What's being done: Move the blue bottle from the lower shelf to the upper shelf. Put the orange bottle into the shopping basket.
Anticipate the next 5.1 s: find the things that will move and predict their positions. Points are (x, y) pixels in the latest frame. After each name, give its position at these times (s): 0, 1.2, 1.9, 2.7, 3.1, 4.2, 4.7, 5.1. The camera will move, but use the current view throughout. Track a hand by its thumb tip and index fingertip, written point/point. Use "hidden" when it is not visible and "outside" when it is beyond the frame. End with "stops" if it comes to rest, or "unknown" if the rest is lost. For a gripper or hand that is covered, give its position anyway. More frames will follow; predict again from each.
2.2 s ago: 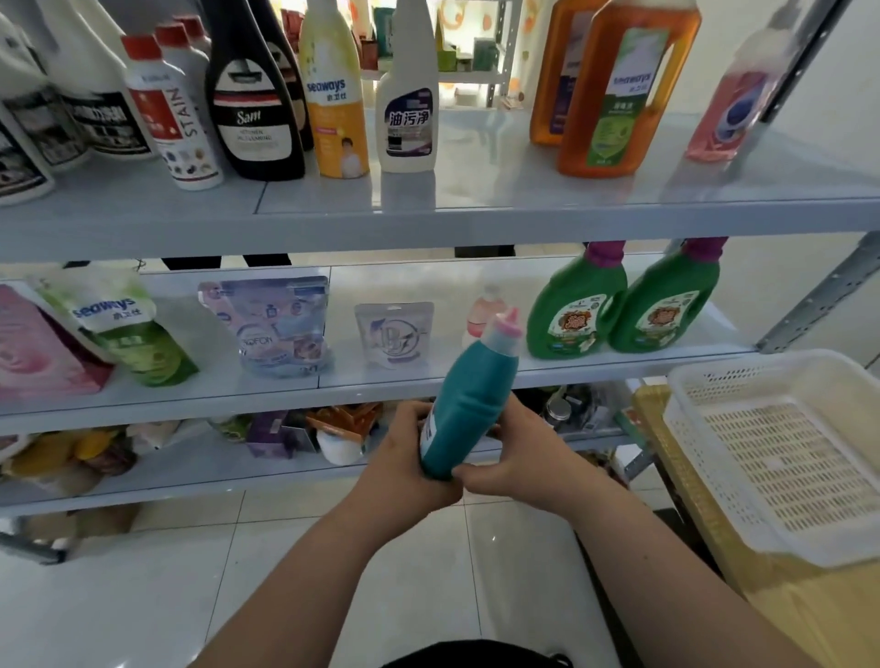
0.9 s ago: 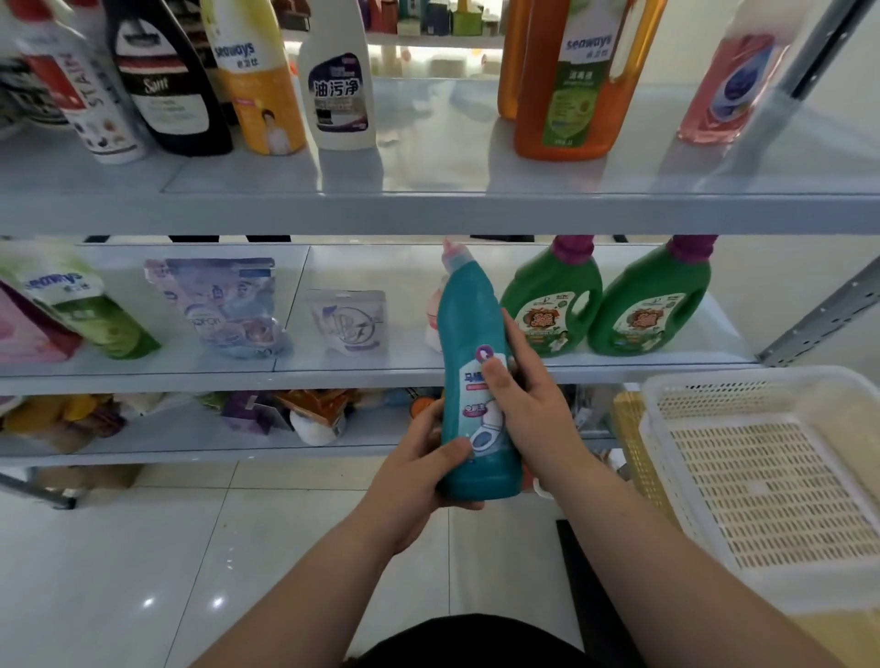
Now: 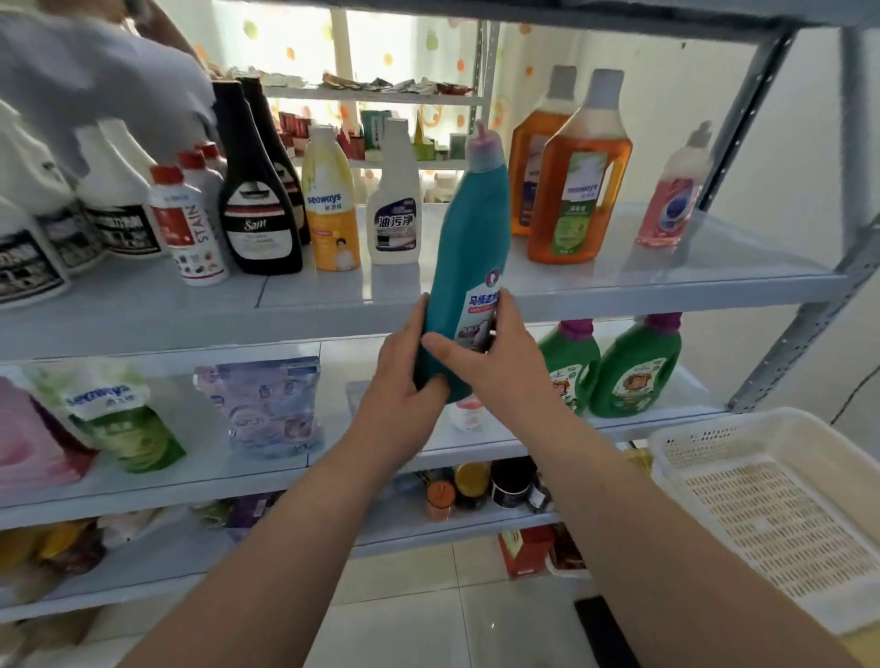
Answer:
teal toilet cleaner bottle: (466, 269) (460, 169) (455, 168) (461, 229) stops
orange bottle with green label: (577, 182) (577, 182) (577, 182) (577, 182) (572, 187) (588, 311) (540, 489) (575, 531)
left hand: (439, 373)/(431, 294) (420, 285)/(408, 282) (422, 284)/(408, 285) (501, 281)/(500, 271) (573, 229)/(532, 200) (601, 336)/(563, 306) (547, 451)/(563, 472) (526, 481)/(571, 508)
right hand: (425, 338)/(465, 296) (431, 217)/(472, 185) (431, 239)/(474, 212) (598, 279)/(603, 282) (603, 257)/(607, 257) (633, 337)/(630, 318) (599, 465)/(575, 456) (594, 496)/(583, 487)

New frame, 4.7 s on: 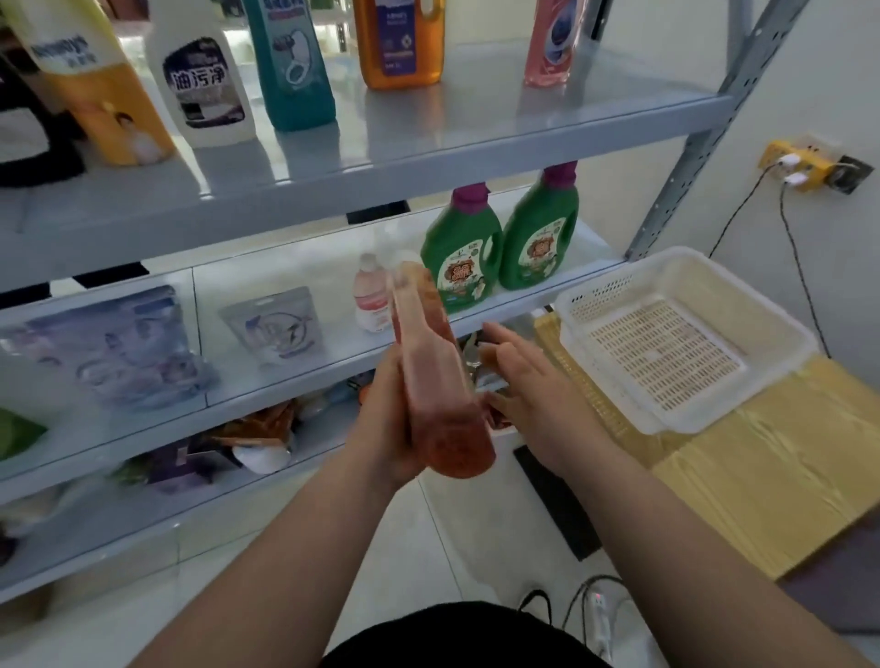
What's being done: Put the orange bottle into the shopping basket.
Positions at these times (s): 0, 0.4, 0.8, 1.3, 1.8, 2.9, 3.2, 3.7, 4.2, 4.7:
orange bottle with green label: (437, 379) (486, 407) (519, 376) (545, 383) (475, 382) (431, 468) (467, 427) (469, 401) (444, 406) (440, 403)
left hand: (435, 340)/(461, 357) (428, 373)/(477, 388) (494, 371)/(506, 385) (539, 375)/(570, 384) (431, 408)/(451, 393) (446, 489)/(420, 430) (489, 449)/(453, 404) (489, 427)/(441, 402) (464, 439)/(423, 391) (459, 439)/(422, 385)
right hand: (490, 343)/(469, 338) (496, 371)/(489, 364) (537, 328)/(519, 319) (531, 338)/(500, 366) (484, 343)/(505, 316) (446, 346)/(466, 367) (471, 332)/(484, 347) (486, 335)/(464, 324) (446, 333)/(460, 326) (453, 323)/(478, 330)

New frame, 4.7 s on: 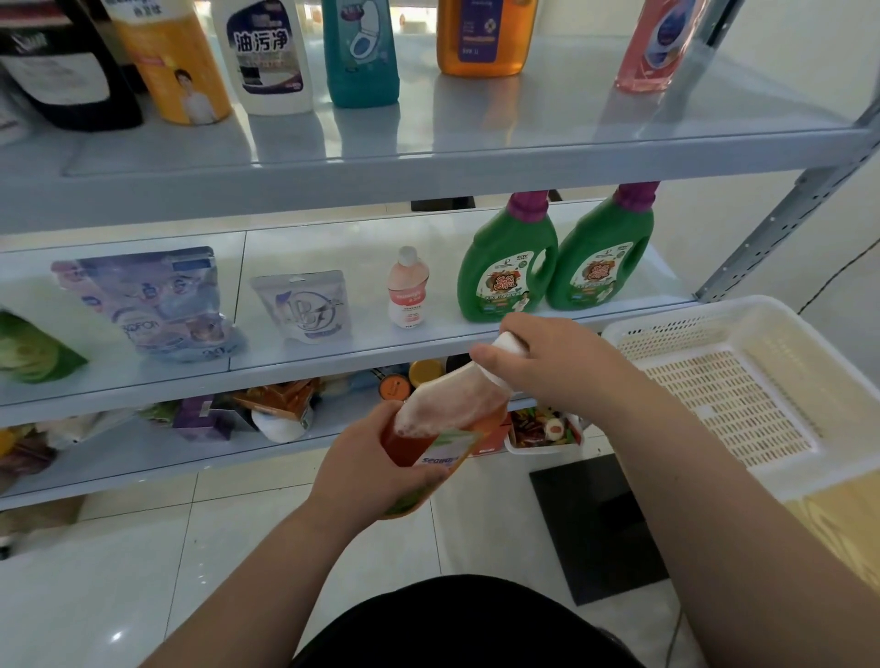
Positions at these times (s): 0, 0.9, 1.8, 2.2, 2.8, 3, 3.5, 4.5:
orange bottle with green label: (440, 430) (445, 417) (444, 424) (449, 423) (457, 427) (456, 426) (490, 427) (522, 425)
left hand: (456, 471)/(429, 402) (447, 473)/(421, 390) (447, 474)/(427, 399) (455, 469)/(431, 395) (468, 465)/(432, 411) (475, 460)/(439, 406) (501, 462)/(466, 399) (528, 461)/(491, 397)
right hand: (474, 344)/(502, 355) (523, 350)/(501, 308) (469, 366)/(504, 363) (499, 377)/(481, 313) (517, 358)/(491, 327) (507, 359)/(505, 320) (529, 337)/(520, 303) (539, 293)/(540, 292)

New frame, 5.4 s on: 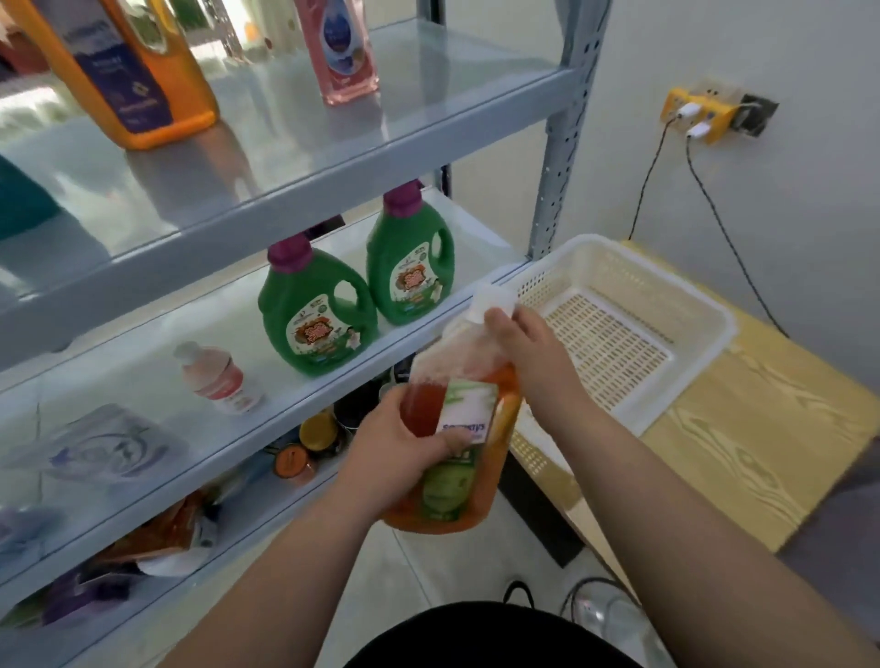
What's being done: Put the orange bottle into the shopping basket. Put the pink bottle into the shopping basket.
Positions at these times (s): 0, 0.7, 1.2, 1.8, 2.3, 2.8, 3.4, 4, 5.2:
orange bottle with green label: (457, 424) (626, 325) (633, 351) (627, 367) (597, 375) (580, 373) (590, 374) stops
white plastic basket: (612, 337) (562, 363) (635, 391) (655, 424) (651, 449) (649, 445) (637, 429) (656, 413) (659, 402)
left hand: (476, 430)/(431, 384) (504, 368)/(472, 337) (538, 337)/(546, 319) (550, 346)/(557, 289) (564, 337)/(584, 296) (571, 338)/(584, 295) (552, 383)/(560, 350) (572, 363)/(566, 346) (188, 211)/(165, 190)
right hand: (487, 309)/(481, 313) (621, 328)/(622, 339) (629, 353)/(643, 373) (622, 372)/(626, 383) (594, 376)/(598, 394) (582, 376)/(603, 403) (704, 530)/(733, 503) (684, 499)/(684, 500) (217, 190)/(226, 169)

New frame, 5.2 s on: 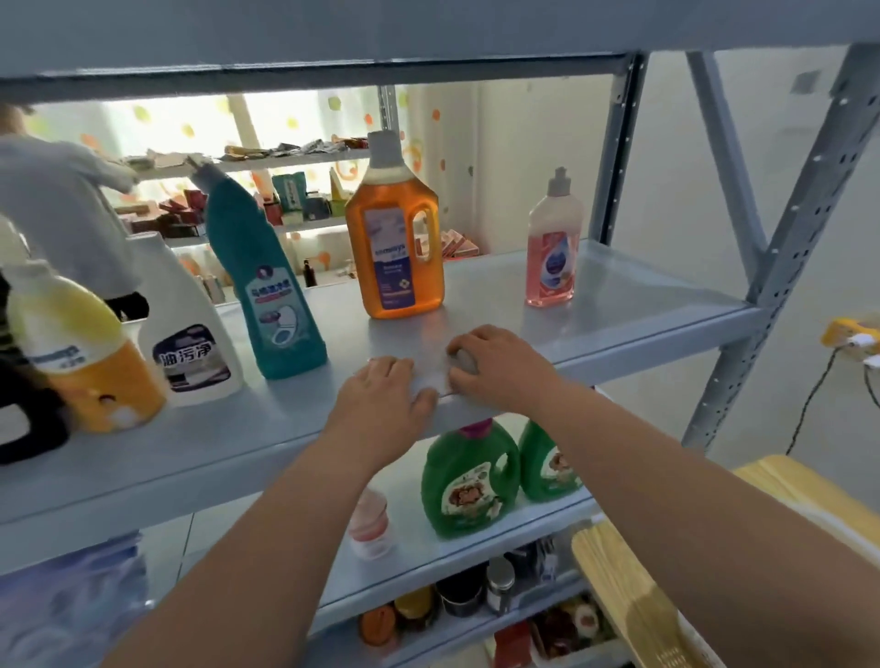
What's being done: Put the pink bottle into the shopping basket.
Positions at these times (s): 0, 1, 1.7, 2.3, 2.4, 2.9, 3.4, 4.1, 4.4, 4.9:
orange bottle with purple label: (395, 241) (403, 248) (495, 481) outside outside outside outside outside outside outside
left hand: (426, 385)/(406, 360) (419, 282)/(373, 271) (471, 453)/(458, 457) (545, 612)/(595, 629) (572, 633)/(629, 654) outside/(546, 660) outside outside/(474, 630) outside/(474, 661) outside/(478, 666)
right hand: (450, 370)/(452, 350) (459, 342)/(459, 333) (530, 504)/(533, 464) (601, 632)/(556, 615) (597, 633)/(562, 657) (594, 637)/(586, 597) (608, 590)/(533, 622) (526, 641)/(529, 574) (530, 566)/(552, 575) (531, 593)/(528, 585)

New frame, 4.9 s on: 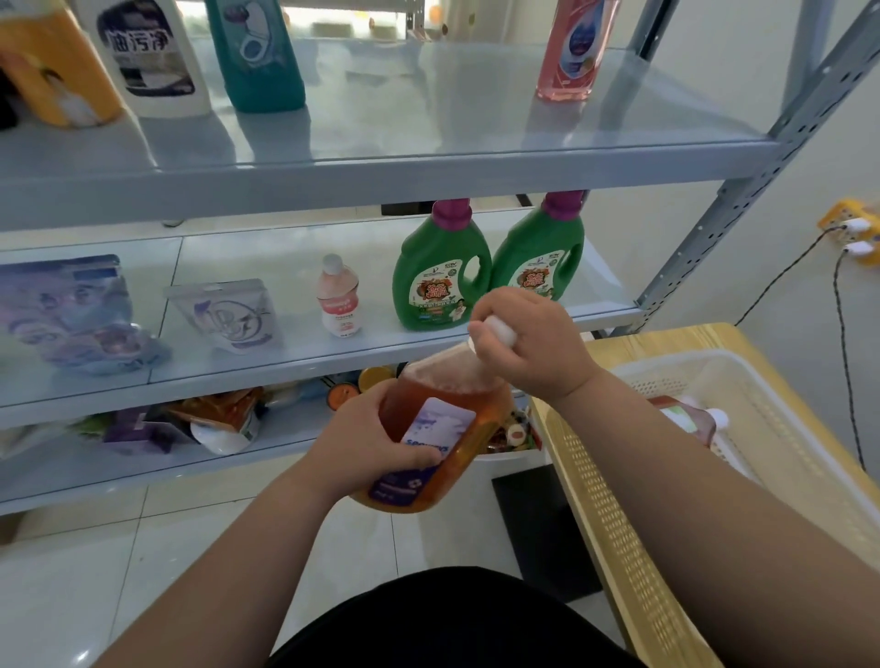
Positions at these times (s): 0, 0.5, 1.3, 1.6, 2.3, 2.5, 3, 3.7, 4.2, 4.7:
orange bottle with purple label: (437, 430) (386, 293) outside outside outside outside outside stops
clear bottle of pink liquid with blue label: (577, 45) (577, 45) (577, 45) (577, 45) (577, 45) (577, 45) (577, 45) (565, 56) (519, 209) (431, 358)
left hand: (445, 457)/(419, 389) (315, 248)/(357, 263) outside outside (420, 116)/(407, 98) (415, 117)/(404, 98) (540, 88)/(529, 46) (563, 66)/(558, 11) (509, 200)/(512, 162) (397, 334)/(438, 353)
right hand: (472, 319)/(472, 322) (439, 281)/(427, 288) outside outside outside outside (540, 128)/(531, 129) (598, 131)/(594, 120) (531, 219)/(540, 197) (446, 378)/(438, 339)

